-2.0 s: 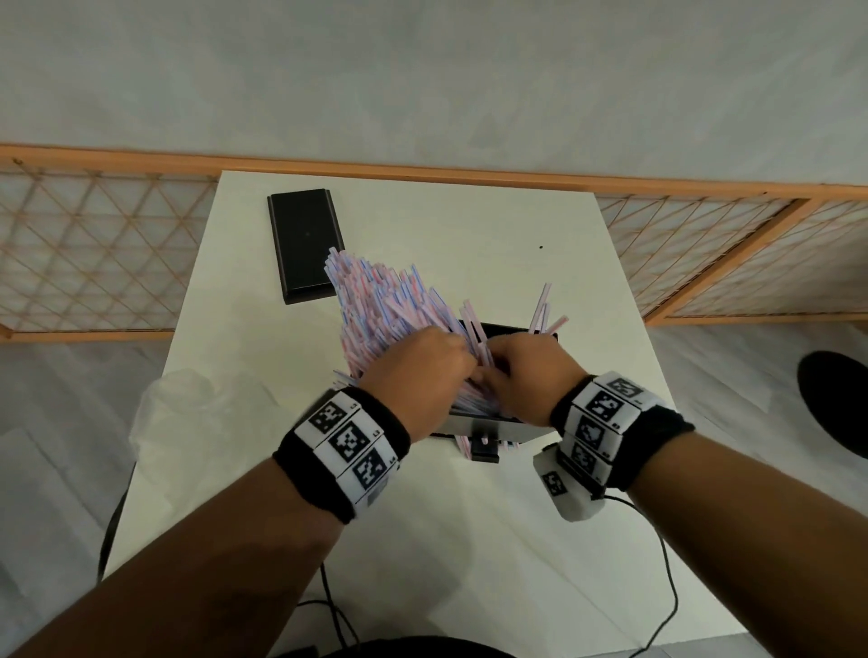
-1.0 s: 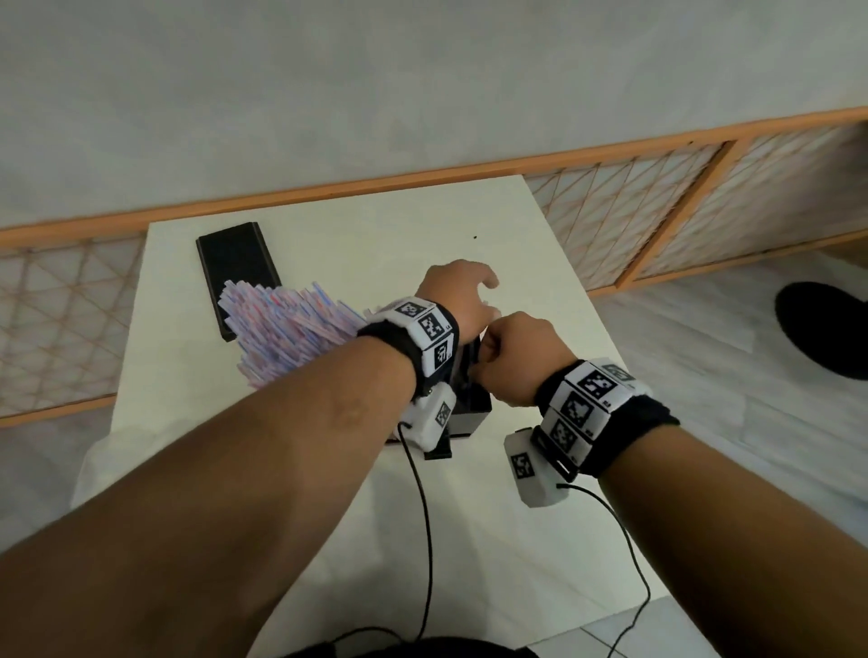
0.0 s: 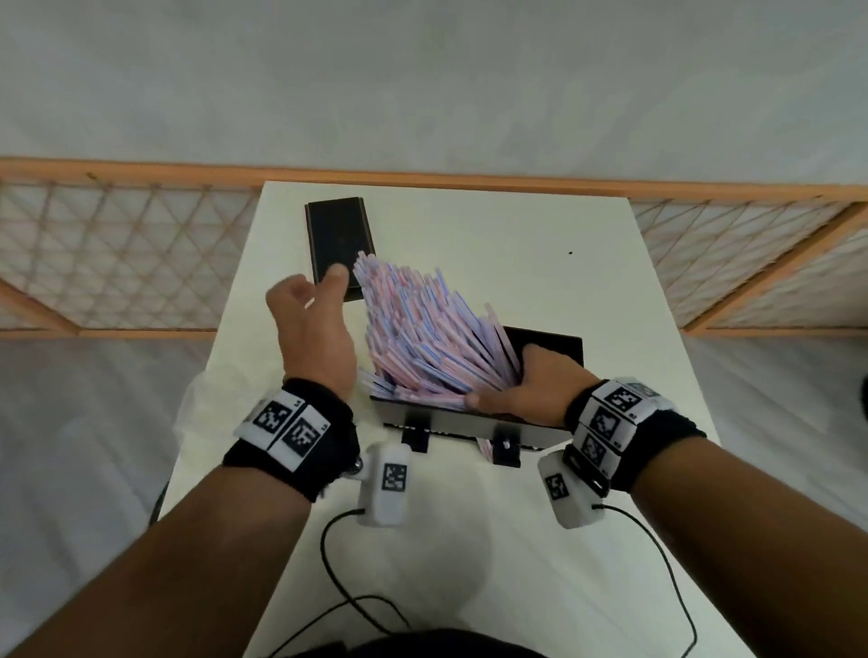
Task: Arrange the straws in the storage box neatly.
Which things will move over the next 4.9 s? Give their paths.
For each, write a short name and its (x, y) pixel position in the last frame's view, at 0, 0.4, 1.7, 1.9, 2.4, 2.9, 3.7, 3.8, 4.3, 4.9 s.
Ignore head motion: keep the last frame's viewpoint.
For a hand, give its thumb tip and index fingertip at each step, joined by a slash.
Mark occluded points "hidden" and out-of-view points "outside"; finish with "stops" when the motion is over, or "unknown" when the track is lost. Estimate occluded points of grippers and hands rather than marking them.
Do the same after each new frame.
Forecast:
left hand: (338, 265)/(324, 282) (377, 277)/(380, 298) (410, 304)/(371, 305) (431, 317)/(371, 305) (420, 308)/(350, 284) (439, 313)/(373, 293) (407, 308)/(365, 287) (399, 310)/(364, 291) (368, 292)/(341, 287) (399, 304)/(358, 296)
right hand: (463, 405)/(510, 372) (438, 416)/(461, 371) (445, 428)/(478, 417) (442, 428)/(473, 413) (439, 426)/(465, 393) (437, 431)/(492, 421) (439, 401)/(440, 361) (441, 390)/(445, 349) (466, 422)/(503, 392) (438, 440)/(482, 426)

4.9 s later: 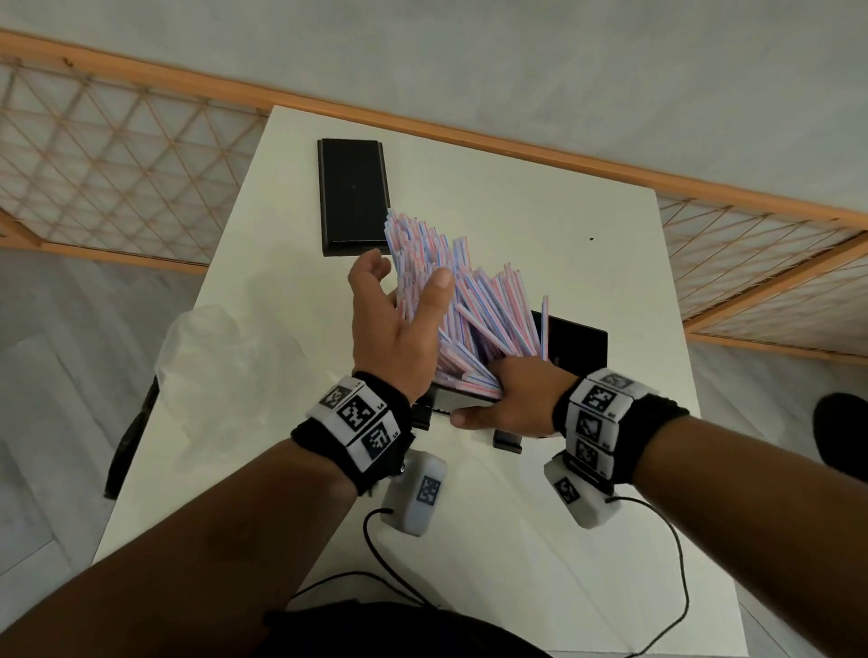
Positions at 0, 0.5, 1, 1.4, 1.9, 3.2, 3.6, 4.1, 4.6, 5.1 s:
left hand: (439, 268)/(385, 252) (474, 284)/(403, 247) (429, 244)/(390, 251) (440, 274)/(391, 260) (476, 289)/(409, 261) (469, 293)/(410, 274) (494, 315)/(413, 273) (477, 311)/(396, 268) (473, 290)/(402, 271) (482, 299)/(411, 276)
right hand: (449, 417)/(494, 408) (449, 413)/(487, 384) (473, 417)/(484, 375) (451, 412)/(467, 394) (442, 415)/(446, 361) (460, 427)/(477, 399) (461, 427)/(454, 367) (447, 411)/(496, 390) (465, 417)/(483, 399) (451, 420)/(467, 364)

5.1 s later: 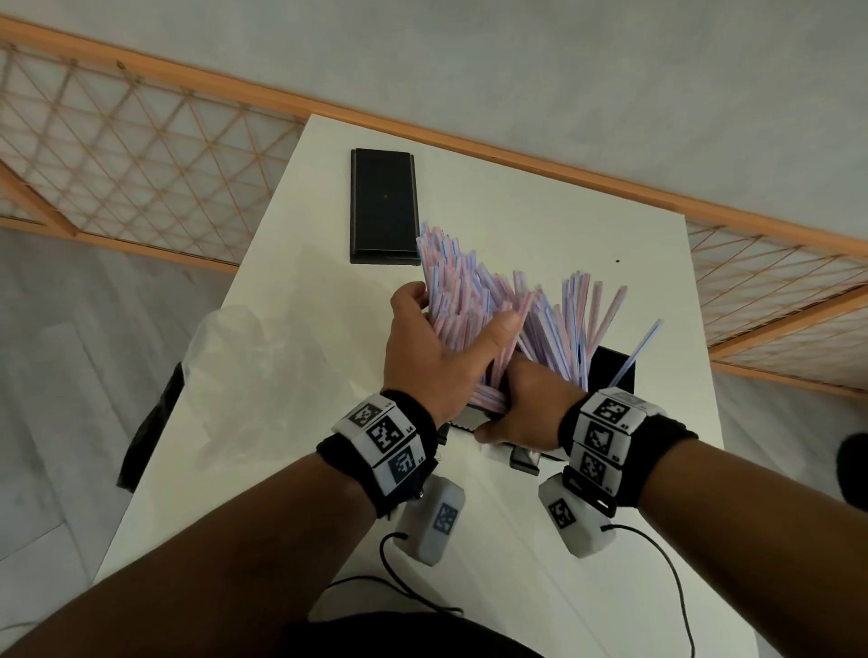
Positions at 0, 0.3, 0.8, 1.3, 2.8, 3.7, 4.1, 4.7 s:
left hand: (514, 319)/(441, 291) (535, 345)/(445, 288) (508, 320)/(422, 275) (488, 291)/(437, 280) (509, 308)/(430, 289) (498, 330)/(437, 296) (488, 297)/(432, 282) (489, 284)/(431, 263)
right hand: (472, 438)/(489, 381) (470, 436)/(483, 382) (498, 430)/(534, 406) (488, 434)/(509, 416) (475, 431)/(512, 420) (458, 425)/(497, 397) (483, 431)/(500, 409) (448, 419)/(488, 396)

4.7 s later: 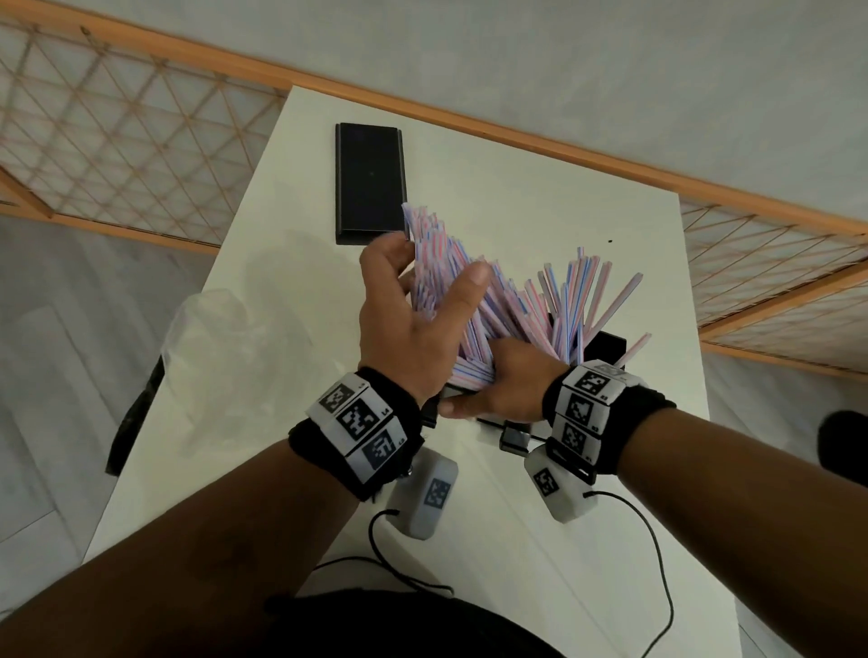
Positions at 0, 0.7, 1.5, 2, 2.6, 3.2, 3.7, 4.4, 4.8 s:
bunch of pink and blue striped straws: (477, 304) (524, 334) (533, 337) (502, 327) (472, 320) (469, 319) (475, 314) (486, 318) (481, 307)
left hand: (476, 265)/(416, 244) (526, 250)/(474, 173) (541, 230)/(534, 221) (502, 266)/(462, 226) (440, 237)/(416, 241) (468, 266)/(422, 248) (463, 264)/(417, 250) (468, 267)/(421, 253) (476, 272)/(426, 255)
right hand: (436, 404)/(477, 379) (565, 384)/(605, 388) (520, 362)/(542, 335) (526, 386)/(563, 329) (508, 372)/(536, 335) (494, 363)/(520, 344) (487, 396)/(539, 389) (485, 427)/(506, 410) (499, 436)/(480, 389)

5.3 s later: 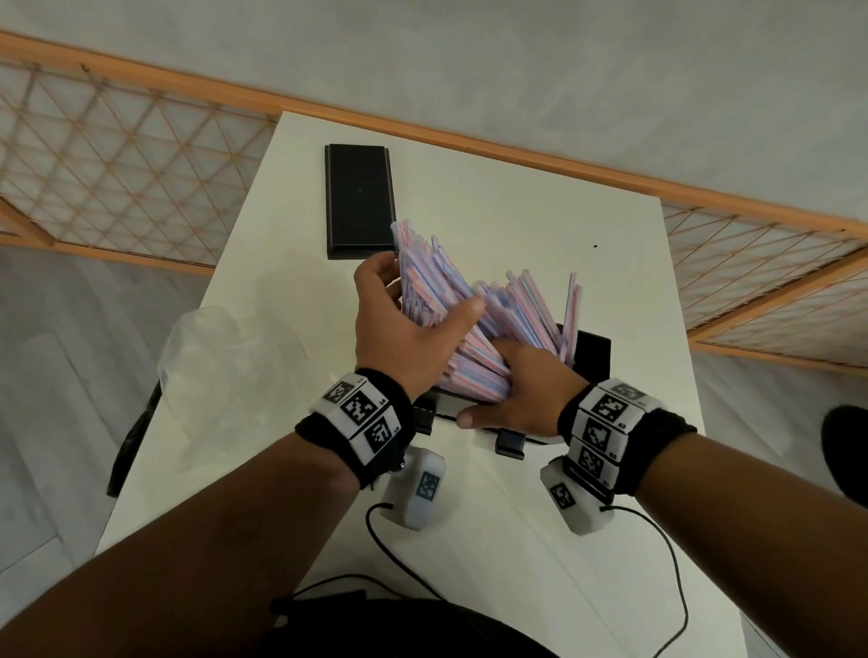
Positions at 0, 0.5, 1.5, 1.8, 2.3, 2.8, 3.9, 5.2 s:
bunch of pink and blue striped straws: (468, 315) (470, 321) (461, 315) (461, 311) (465, 322) (465, 323) (455, 310) (475, 351)
left hand: (477, 304)/(404, 260) (451, 280)/(403, 258) (472, 291)/(409, 261) (480, 299)/(410, 257) (484, 315)/(397, 251) (418, 288)/(396, 269) (478, 328)/(412, 272) (496, 209)/(502, 214)
right hand: (456, 419)/(473, 373) (489, 433)/(499, 401) (451, 419)/(467, 382) (441, 415)/(470, 385) (478, 428)/(509, 392) (463, 424)/(489, 393) (423, 411)/(452, 343) (519, 391)/(529, 374)

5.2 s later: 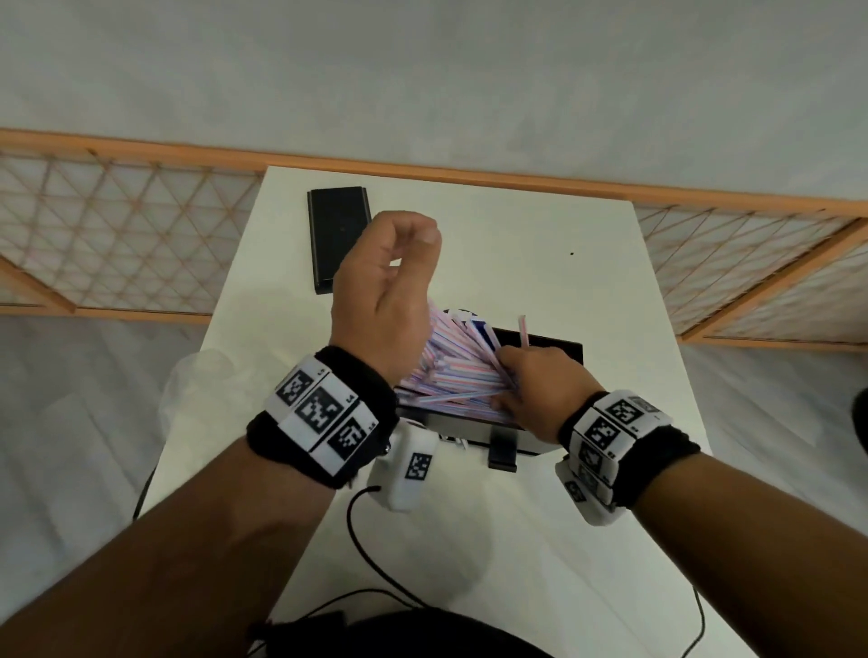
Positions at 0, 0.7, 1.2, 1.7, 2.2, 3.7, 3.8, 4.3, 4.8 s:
bunch of pink and blue striped straws: (450, 364) (424, 343) (471, 386) (417, 321) (489, 377) (442, 302) (428, 314) (413, 339) (405, 341)
left hand: (425, 230)/(437, 234) (372, 273)/(355, 271) (503, 280)/(491, 240) (540, 318)/(520, 327) (531, 291)/(538, 296) (467, 303)/(468, 263) (440, 295)/(436, 249) (341, 275)/(388, 267) (316, 261)/(383, 294)
right hand: (495, 397)/(504, 380) (450, 393)/(475, 372) (472, 411)/(515, 372) (548, 389)/(563, 368) (508, 362)/(521, 318) (423, 374)/(458, 319) (428, 384)/(459, 338) (482, 385)/(533, 352) (458, 333)/(459, 307)

